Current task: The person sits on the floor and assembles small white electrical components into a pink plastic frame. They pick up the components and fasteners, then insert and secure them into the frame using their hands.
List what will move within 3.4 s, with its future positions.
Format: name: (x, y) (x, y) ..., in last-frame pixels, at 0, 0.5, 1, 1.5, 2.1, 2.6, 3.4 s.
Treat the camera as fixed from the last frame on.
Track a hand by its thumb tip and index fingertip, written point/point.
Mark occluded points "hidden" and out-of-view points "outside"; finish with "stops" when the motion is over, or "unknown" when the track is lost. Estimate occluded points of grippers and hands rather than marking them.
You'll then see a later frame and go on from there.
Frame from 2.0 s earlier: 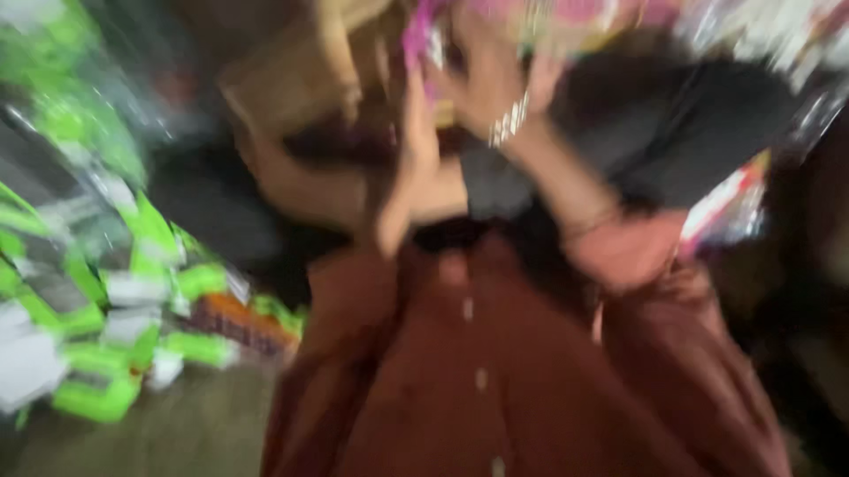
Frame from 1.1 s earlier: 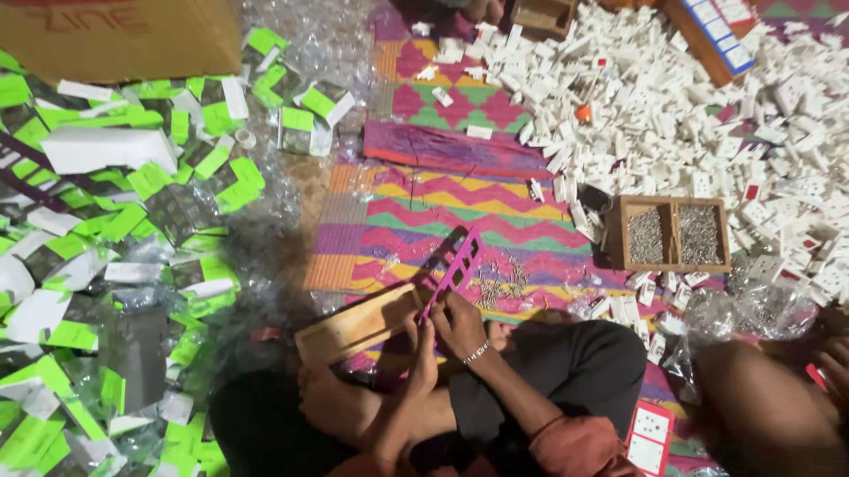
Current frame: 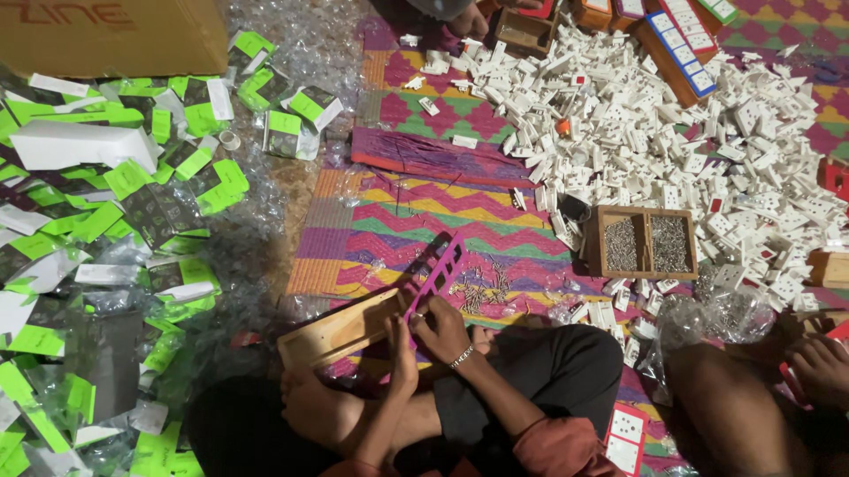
pink plastic frame: (435, 278) (438, 275) (461, 259) (475, 252) (482, 274) (480, 278) (492, 270)
left hand: (397, 321)/(392, 310) (403, 324)/(406, 314) (426, 305)/(428, 296) (434, 298)/(438, 292) (441, 318)/(445, 312) (441, 326)/(446, 321) (453, 320)/(456, 315)
right hand: (416, 318)/(425, 314) (417, 322)/(428, 316) (444, 298)/(453, 294) (457, 297)/(466, 290) (468, 320)/(477, 313) (467, 320)/(473, 315) (480, 321)/(485, 310)

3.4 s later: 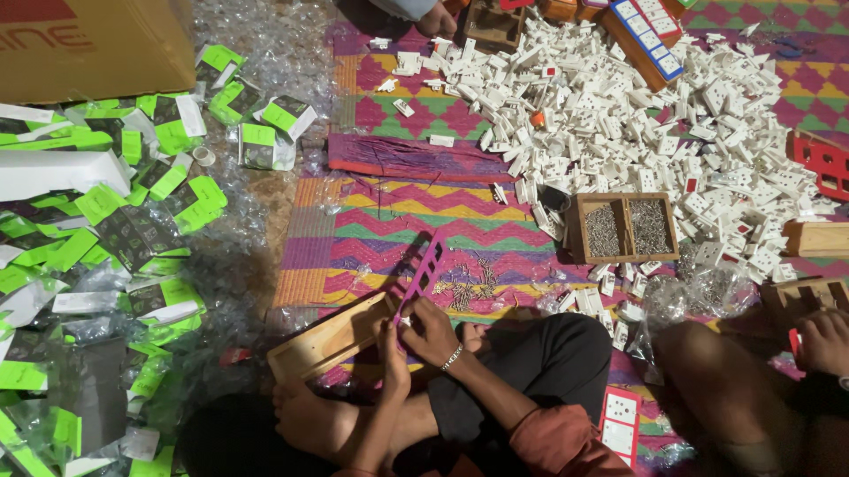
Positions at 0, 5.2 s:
pink plastic frame: (419, 276) (398, 278)
left hand: (389, 325)/(393, 320) (424, 311)/(373, 290)
right hand: (404, 325)/(408, 314) (512, 261)/(517, 246)

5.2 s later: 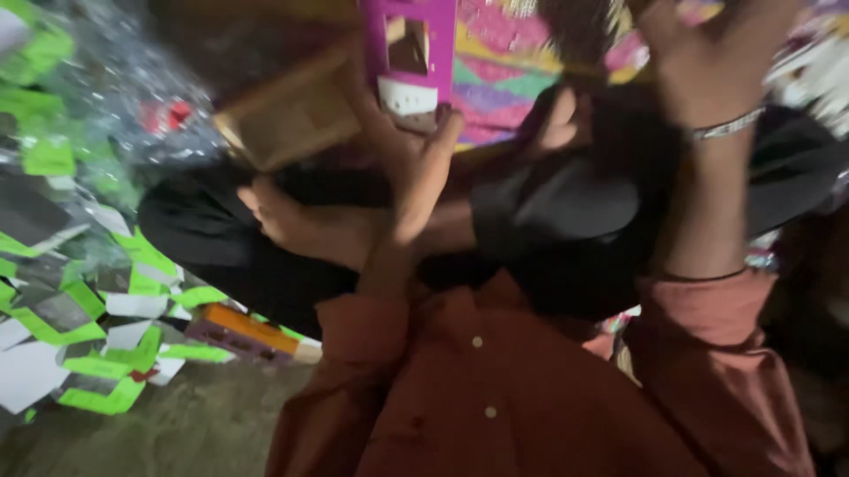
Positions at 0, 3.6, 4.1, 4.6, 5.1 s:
pink plastic frame: (409, 33) hidden hidden outside outside
small white switch: hidden hidden hidden (427, 33) (440, 19)

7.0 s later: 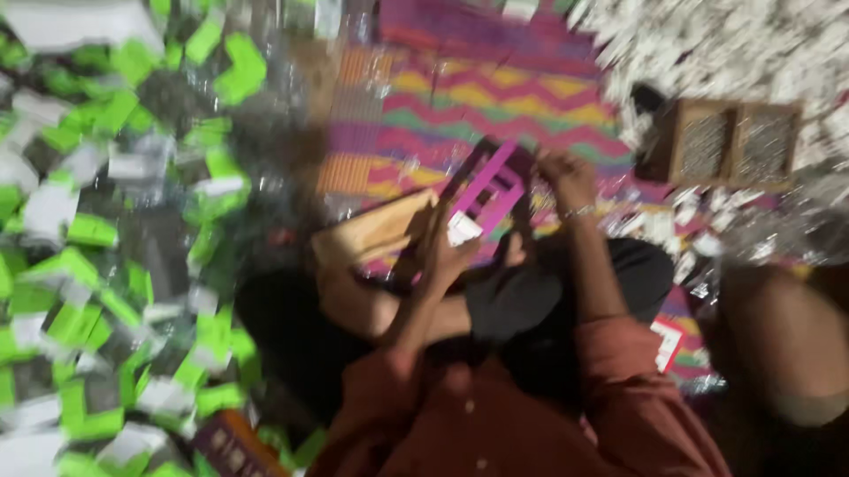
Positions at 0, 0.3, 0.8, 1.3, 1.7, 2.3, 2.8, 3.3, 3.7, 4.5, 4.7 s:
pink plastic frame: (486, 196) (484, 230) (519, 205) (521, 204) (523, 213) (520, 222) (512, 237) (510, 234) (496, 226) (490, 224) (442, 195)
small white switch: (466, 224) (473, 235) (476, 239) (475, 240) (478, 246) (481, 251) (481, 263) (482, 264) (479, 259) (474, 250) (442, 229)
left hand: (479, 239)/(451, 199) (481, 252)/(464, 212) (482, 252)/(463, 217) (484, 256)/(464, 220) (484, 260)/(469, 224) (483, 262)/(470, 229) (470, 257)/(464, 239) (461, 260)/(466, 257) (459, 257)/(463, 255) (463, 245)/(465, 239) (428, 236)/(432, 228)
right hand: (544, 154)/(542, 158) (506, 201)/(503, 197) (482, 234)/(476, 228) (478, 238)/(475, 227) (479, 244)/(478, 223) (475, 247)/(472, 229) (474, 256)/(470, 238) (472, 265)/(468, 248) (465, 260)/(469, 250) (485, 234)/(485, 229) (566, 194)/(574, 184)

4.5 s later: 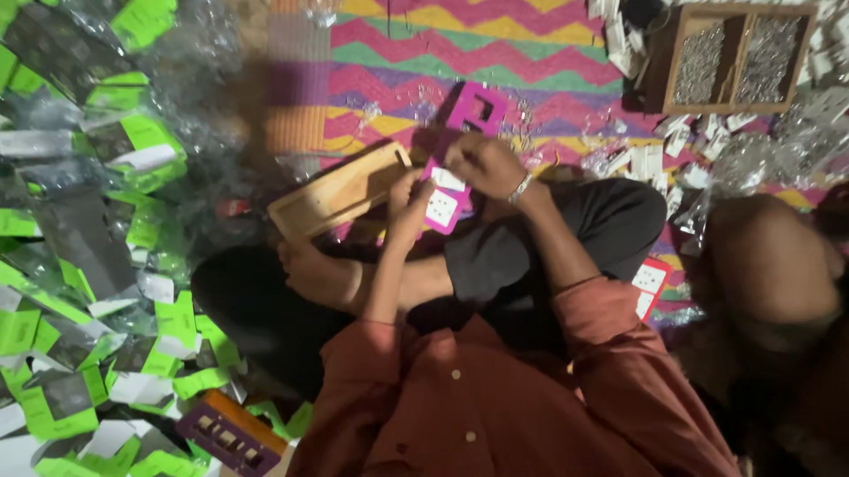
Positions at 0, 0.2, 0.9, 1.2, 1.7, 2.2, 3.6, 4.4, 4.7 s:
pink plastic frame: (463, 148) (407, 118) (411, 121) (435, 121) (448, 125) (462, 123) (472, 126) stops
small white switch: (447, 179) (410, 158) (409, 156) (426, 167) (436, 172) (448, 170) (458, 175) stops
left hand: (435, 175)/(437, 168) (396, 167)/(399, 158) (398, 166)/(396, 157) (415, 175)/(408, 162) (430, 179)/(421, 162) (438, 168)/(438, 155) (448, 171)/(444, 156) stops
right hand: (458, 160)/(458, 154) (546, 107)/(555, 94) (493, 132)/(491, 124) (497, 124)/(499, 119) (491, 119)/(498, 114) (481, 136)/(479, 133) (461, 159)/(460, 157) (456, 173)/(450, 163) (452, 174)/(456, 154)

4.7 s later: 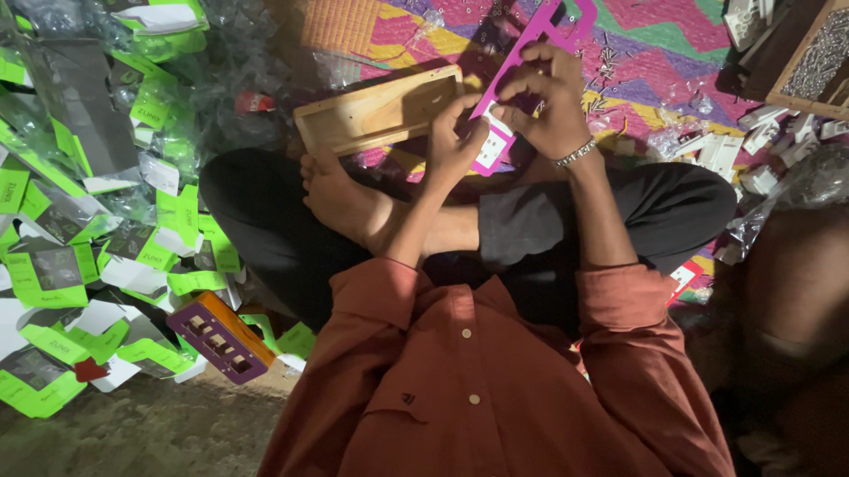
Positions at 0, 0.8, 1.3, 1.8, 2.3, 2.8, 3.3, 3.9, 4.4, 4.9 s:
pink plastic frame: (527, 69) (516, 73) (514, 56) (527, 63) (523, 62) (514, 57) (499, 71) (522, 79) (529, 80) (545, 70)
small white switch: (499, 123) (492, 119) (488, 107) (495, 119) (490, 116) (486, 113) (481, 111) (493, 119) (494, 115) (497, 122)
left hand: (490, 113)/(492, 94) (490, 123)/(490, 106) (486, 109)/(485, 90) (489, 115)/(489, 94) (490, 110)/(488, 86) (481, 111)/(481, 80) (470, 106)/(470, 82) (484, 108)/(484, 83) (488, 107)/(490, 79) (498, 108)/(497, 80)
right hand: (495, 117)/(506, 95) (490, 126)/(508, 82) (492, 110)/(506, 98) (494, 117)/(497, 107) (493, 114)/(499, 105) (484, 117)/(488, 97) (611, 69)/(612, 60) (582, 62)/(586, 62) (577, 78)/(581, 77) (509, 114)/(505, 107)

